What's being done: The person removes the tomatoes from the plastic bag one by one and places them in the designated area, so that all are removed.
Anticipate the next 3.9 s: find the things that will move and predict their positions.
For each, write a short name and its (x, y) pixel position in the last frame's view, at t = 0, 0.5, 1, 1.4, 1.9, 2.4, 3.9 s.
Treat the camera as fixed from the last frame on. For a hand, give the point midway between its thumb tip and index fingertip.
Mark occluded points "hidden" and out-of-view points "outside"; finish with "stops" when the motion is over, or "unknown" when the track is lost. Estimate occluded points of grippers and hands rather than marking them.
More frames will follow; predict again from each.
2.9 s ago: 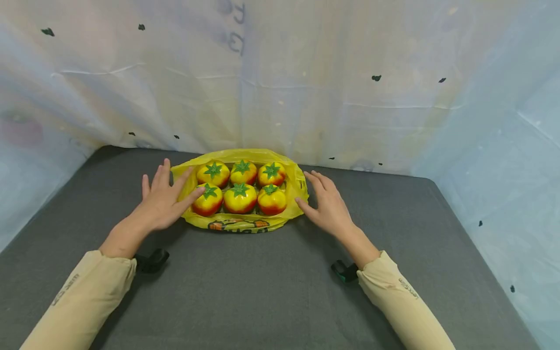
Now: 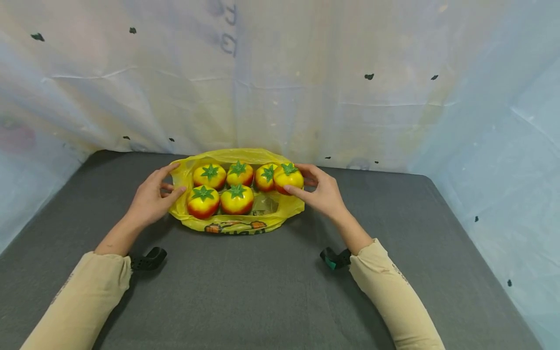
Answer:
red and yellow tomato: (288, 179) (300, 175) (312, 174) (321, 175) (324, 179) stops
right hand: (287, 177) (299, 172) (310, 170) (320, 171) (323, 175) (324, 174) (293, 165)

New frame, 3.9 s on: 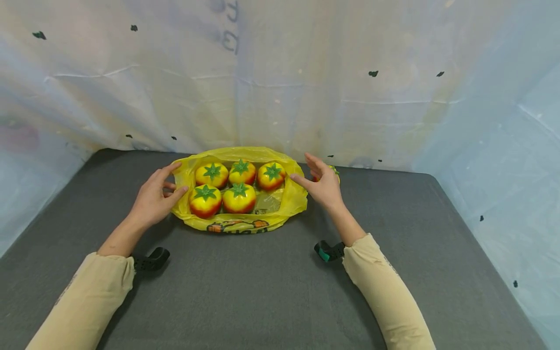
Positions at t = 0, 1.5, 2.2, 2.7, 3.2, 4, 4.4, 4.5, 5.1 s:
red and yellow tomato: (271, 176) (271, 177) (278, 173) (291, 174) (310, 181) (330, 193) (337, 199) (340, 200) (351, 196)
right hand: (295, 164) (267, 171) (274, 169) (287, 171) (305, 178) (327, 191) (334, 196) (336, 197) (349, 193)

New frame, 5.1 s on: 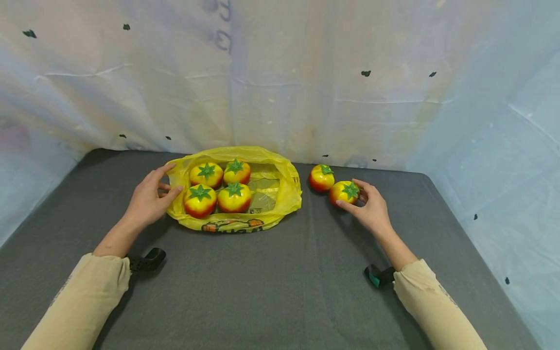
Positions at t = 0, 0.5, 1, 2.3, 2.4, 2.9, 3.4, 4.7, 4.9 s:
red and yellow tomato: (345, 194) (351, 188) (356, 185) stops
right hand: (343, 192) (351, 183) (357, 179) (345, 166) (339, 165) (315, 169) (295, 174) (251, 187) (242, 191)

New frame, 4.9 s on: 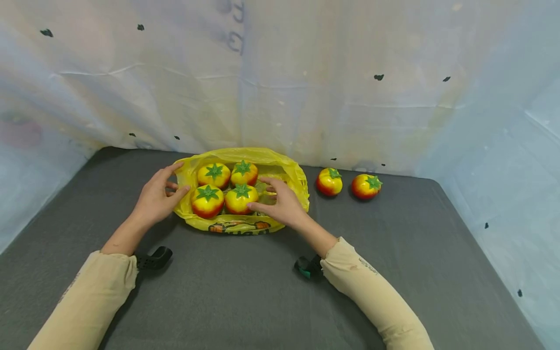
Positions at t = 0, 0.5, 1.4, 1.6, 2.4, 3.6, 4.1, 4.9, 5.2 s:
red and yellow tomato: (242, 199) (242, 200) (249, 198) (254, 198) (282, 197) (323, 200) (340, 204) (367, 210) (375, 210)
right hand: (250, 192) (241, 194) (249, 195) (255, 195) (285, 196) (326, 198) (343, 202) (371, 209) (379, 208)

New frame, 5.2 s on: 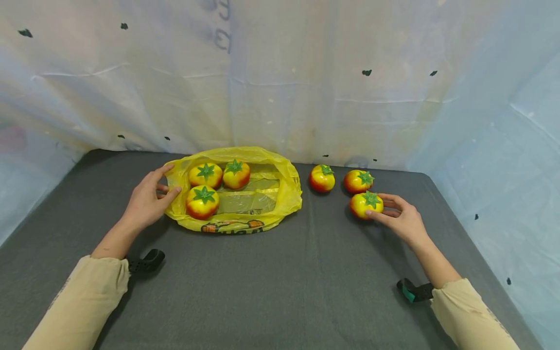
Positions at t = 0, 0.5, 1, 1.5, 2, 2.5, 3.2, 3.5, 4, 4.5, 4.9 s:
red and yellow tomato: (367, 205) (380, 202) (388, 197) (395, 188) (395, 186) stops
right hand: (371, 203) (386, 200) (394, 194) (403, 187) (403, 185) (406, 183) (398, 174) (380, 171) (357, 169) (335, 167) (319, 166)

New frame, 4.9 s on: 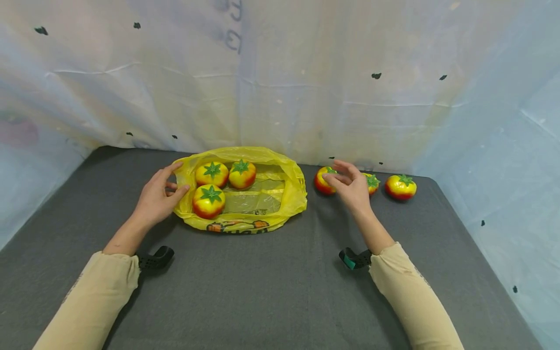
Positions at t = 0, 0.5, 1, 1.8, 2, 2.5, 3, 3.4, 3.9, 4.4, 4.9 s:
red and yellow tomato: (242, 175) (242, 175) (242, 175) (242, 175) (242, 175) (242, 173) (242, 178) (242, 182) (248, 185) (260, 189) (270, 195)
right hand: (325, 168) (303, 166) (281, 167) (250, 172) (246, 173) (239, 171) (241, 174) (240, 179) (247, 183) (259, 187) (271, 193)

